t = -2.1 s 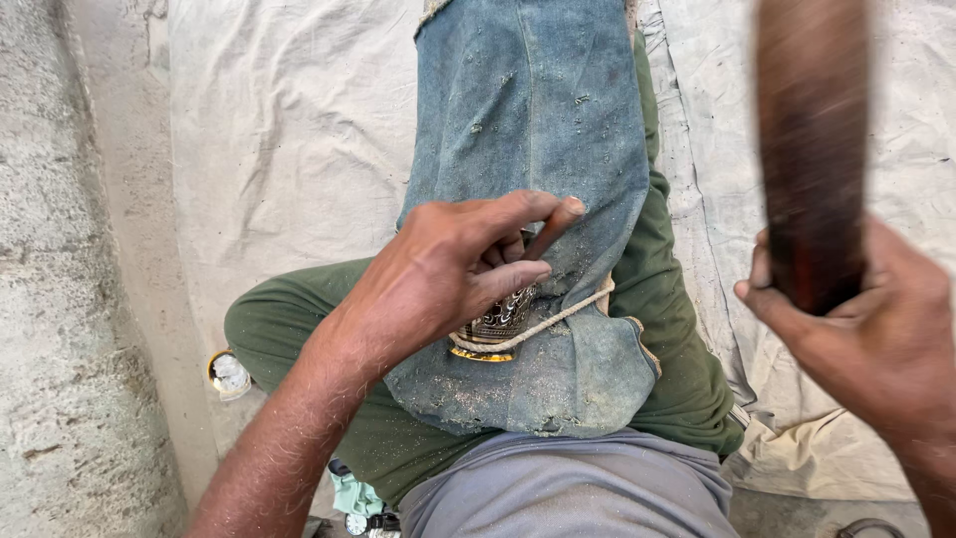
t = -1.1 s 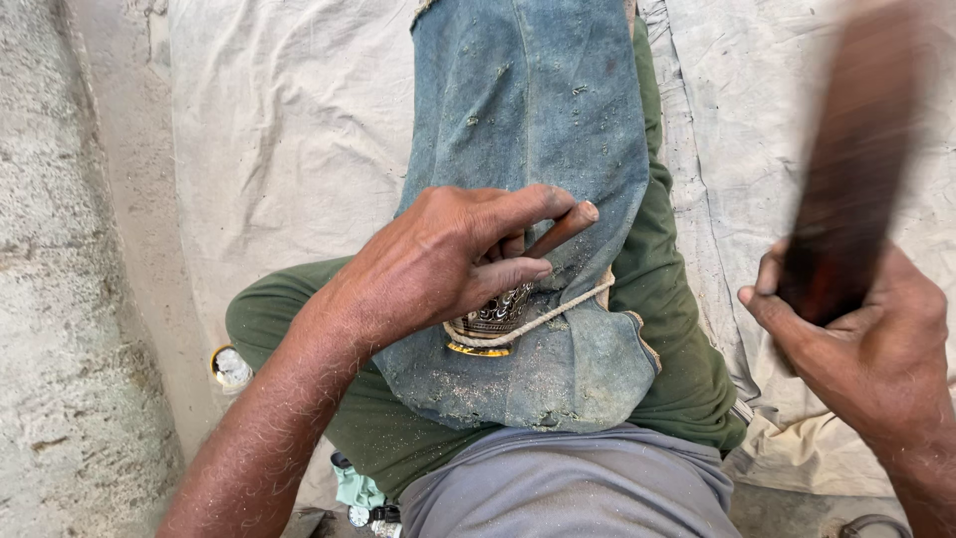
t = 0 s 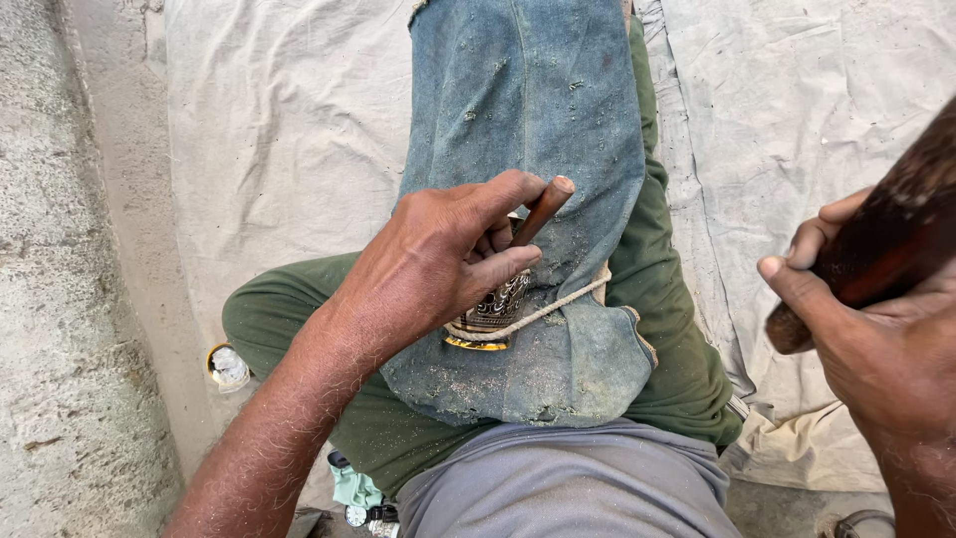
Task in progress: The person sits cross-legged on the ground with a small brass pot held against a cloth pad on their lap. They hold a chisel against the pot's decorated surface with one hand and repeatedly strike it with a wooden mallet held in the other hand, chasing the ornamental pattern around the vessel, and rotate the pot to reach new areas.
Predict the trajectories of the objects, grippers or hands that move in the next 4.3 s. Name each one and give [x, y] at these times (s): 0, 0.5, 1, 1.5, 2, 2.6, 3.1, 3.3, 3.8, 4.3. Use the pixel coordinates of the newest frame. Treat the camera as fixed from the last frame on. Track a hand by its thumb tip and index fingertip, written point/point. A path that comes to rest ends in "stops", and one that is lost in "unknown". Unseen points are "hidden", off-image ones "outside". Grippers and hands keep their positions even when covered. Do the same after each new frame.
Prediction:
dark wooden mallet stick: [893, 224] [813, 163] [894, 151] [862, 185] [691, 239] [710, 230] [720, 214] [717, 218] [909, 250] outside
small brown-handled chisel: [533, 221] [521, 244] [529, 242] [419, 297] [542, 417] [647, 520] [546, 400] [473, 283] [565, 233] [592, 254]
left hand: [532, 268]/[547, 193] [528, 282]/[532, 223] [532, 277]/[542, 213] [459, 323]/[424, 279] outside [626, 535]/[663, 505] [557, 427]/[555, 387] [501, 319]/[491, 275] [567, 279]/[579, 195] [578, 294]/[635, 222]
right hand: [782, 256]/[821, 210] [744, 288]/[762, 253] [765, 262]/[793, 230] [717, 276]/[747, 231] [645, 275]/[666, 259] [661, 266]/[680, 257] [666, 255]/[689, 244] [665, 262]/[687, 244] [757, 351]/[790, 278] [831, 372]/[877, 360]

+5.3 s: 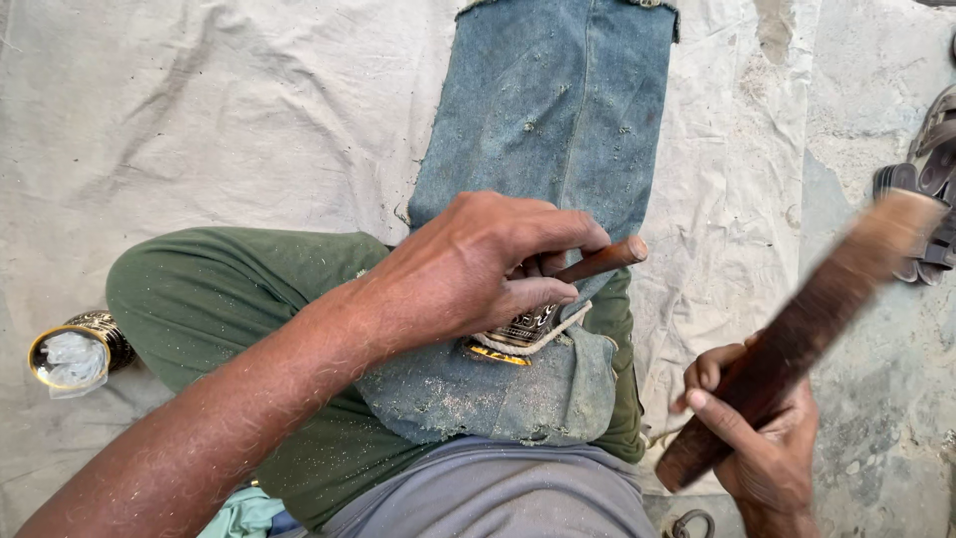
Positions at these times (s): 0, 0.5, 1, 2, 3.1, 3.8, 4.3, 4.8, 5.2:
dark wooden mallet stick: [799, 336] [773, 314] [869, 304] [723, 235] [735, 268] [740, 279] [831, 228] [800, 220] [716, 242]
small brown-handled chisel: [590, 266] [603, 278] [598, 277] [590, 264] [586, 256] [582, 262] [563, 241] [571, 261] [565, 251]
left hand: [575, 304]/[618, 239] [574, 303]/[608, 265] [573, 304]/[613, 259] [560, 295]/[601, 245] [565, 289]/[602, 225] [571, 292]/[616, 224] [560, 288]/[578, 225] [557, 296]/[591, 235] [561, 293]/[579, 221]
right hand: [697, 401]/[743, 352] [737, 356]/[755, 339] [748, 337]/[767, 320] [716, 295]/[744, 261] [772, 321]/[783, 285] [793, 313]/[800, 282] [755, 311]/[777, 284] [786, 282]/[813, 238] [796, 289]/[794, 257]

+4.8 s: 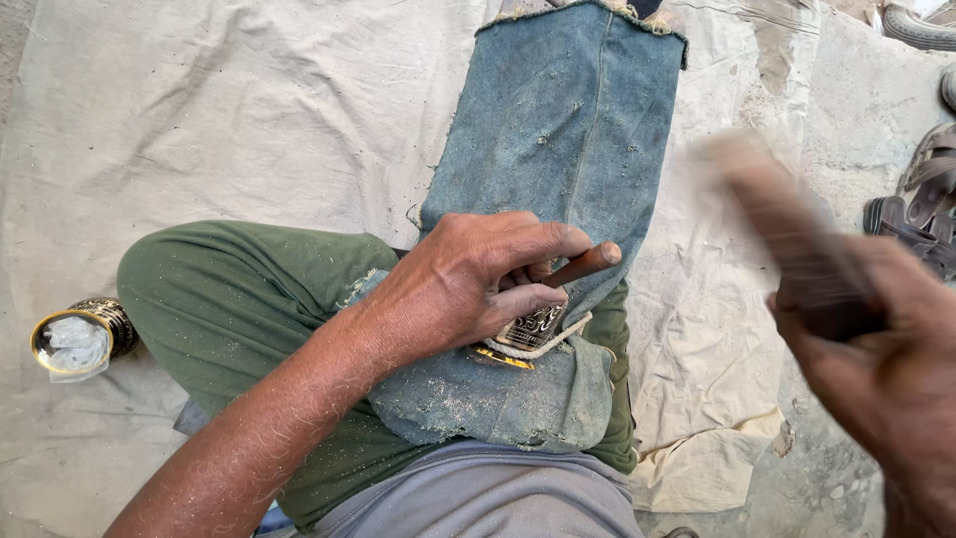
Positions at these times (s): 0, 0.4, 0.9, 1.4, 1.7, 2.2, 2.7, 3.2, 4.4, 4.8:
dark wooden mallet stick: [795, 242] [714, 260] [764, 263] [876, 254] [734, 297] [815, 298] [845, 316] [635, 324] [615, 314] [615, 317]
small brown-handled chisel: [574, 271] [569, 260] [567, 271] [576, 282] [571, 281] [574, 286] [579, 304] hidden hidden [468, 363]
left hand: [559, 304]/[595, 246] [562, 301]/[583, 231] [558, 313]/[597, 249] [558, 320]/[600, 263] [558, 318]/[597, 262] [553, 323]/[602, 268] [556, 328]/[595, 296] [577, 505]/[596, 440] [496, 464]/[516, 428] [453, 364]/[470, 331]
right hand: [780, 302]/[807, 260] [790, 309]/[788, 278] [757, 332]/[786, 295] [764, 335]/[786, 307] [737, 349]/[750, 316] [742, 349]/[764, 330] [737, 356]/[764, 324] [597, 344]/[612, 314] [578, 333]/[590, 302] [576, 339]/[589, 308]

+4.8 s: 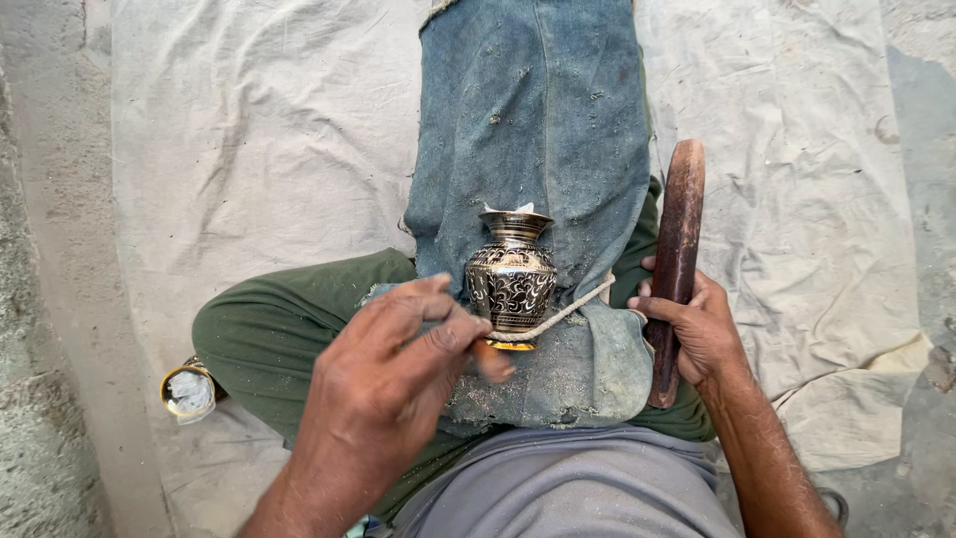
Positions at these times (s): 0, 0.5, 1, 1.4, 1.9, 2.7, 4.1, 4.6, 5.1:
dark wooden mallet stick: [675, 269] [683, 290] [811, 369] [755, 344] [829, 398] [784, 367] [818, 306] [818, 305] [896, 312]
small brown-handled chisel: [481, 353] [545, 284] [613, 310] [611, 314] [677, 267] [606, 301] [612, 271] [608, 268] [617, 270]
left hand: [470, 356]/[474, 322] [540, 323]/[573, 261] [635, 315]/[585, 306] [639, 329]/[592, 312] [673, 304]/[689, 278] [584, 313]/[630, 286] [591, 283]/[615, 252] [600, 286]/[614, 249] [600, 291]/[641, 247]
right hand: [637, 302]/[646, 266] [655, 315]/[662, 286] [696, 370]/[719, 344] [689, 333]/[713, 333] [724, 349]/[760, 354] [683, 407]/[707, 399] [752, 372]/[779, 355] [752, 367]/[786, 350] [755, 371]/[789, 354]

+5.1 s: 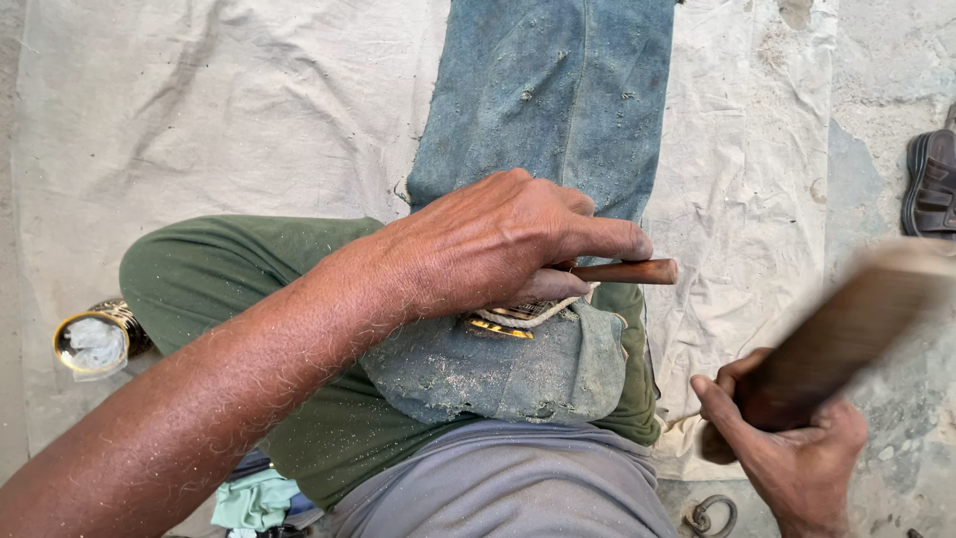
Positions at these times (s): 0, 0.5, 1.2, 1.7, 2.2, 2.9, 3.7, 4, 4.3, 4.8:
dark wooden mallet stick: [822, 347] [770, 348] [813, 349] [724, 362] [663, 353] [607, 282] [738, 296] [826, 301] [678, 286] [837, 210]
small brown-handled chisel: [612, 272] [617, 278] [611, 268] [608, 290] [476, 210] [480, 257] [525, 273] [539, 260] [541, 272] [548, 261]
engraved black and brass pot: [514, 311] [514, 311] [514, 311] [514, 311] [514, 311] [525, 273] stops
left hand: [590, 291]/[641, 252] [596, 296]/[672, 266] [580, 290]/[634, 239] [575, 311]/[627, 277] [480, 244]/[496, 173] [476, 298]/[476, 236] [531, 304]/[538, 243] [539, 294]/[554, 227] [542, 295]/[556, 245] [548, 287]/[556, 230]
right hand: [699, 386]/[729, 374] [689, 396]/[722, 391] [702, 398]/[732, 376] [683, 395]/[710, 389] [644, 377]/[670, 343] [559, 329]/[554, 256] [659, 392]/[717, 312] [706, 354]/[731, 331] [762, 346]/[777, 289] [754, 334]/[769, 302]

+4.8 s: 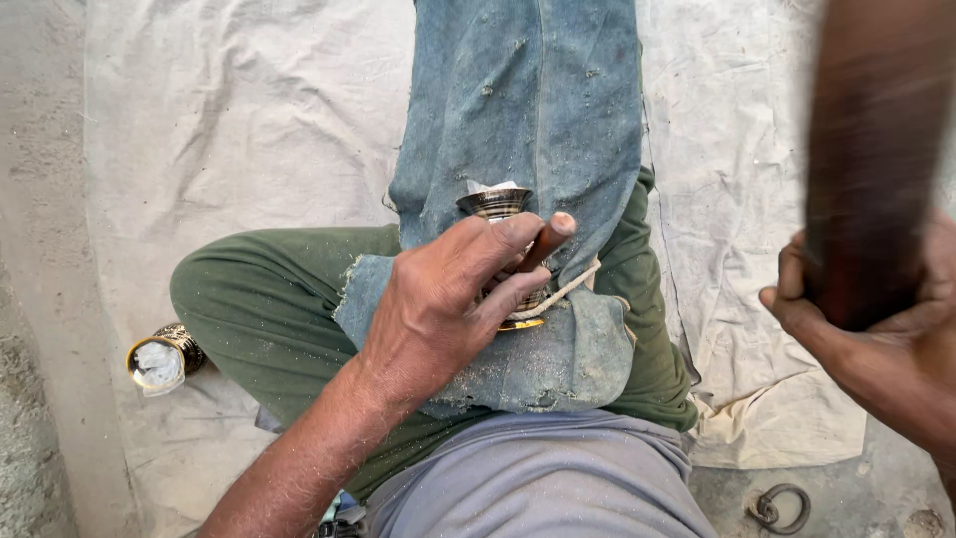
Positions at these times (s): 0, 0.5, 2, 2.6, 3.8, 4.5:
dark wooden mallet stick: [874, 157] [743, 250] [749, 246] [750, 191] [616, 200] [643, 213]
small brown-handled chisel: [539, 251] [540, 250] [556, 257] [524, 231] [524, 243] [534, 247]
left hand: [544, 277]/[541, 219] [547, 276]/[547, 212] [545, 283]/[565, 222] [539, 267]/[527, 203] [526, 270]/[524, 212] [533, 272]/[546, 212]
right hand: [792, 305]/[805, 268] [820, 284]/[824, 228] [805, 295]/[805, 258] [781, 287]/[801, 252] [719, 257]/[724, 206] [724, 265]/[734, 213]

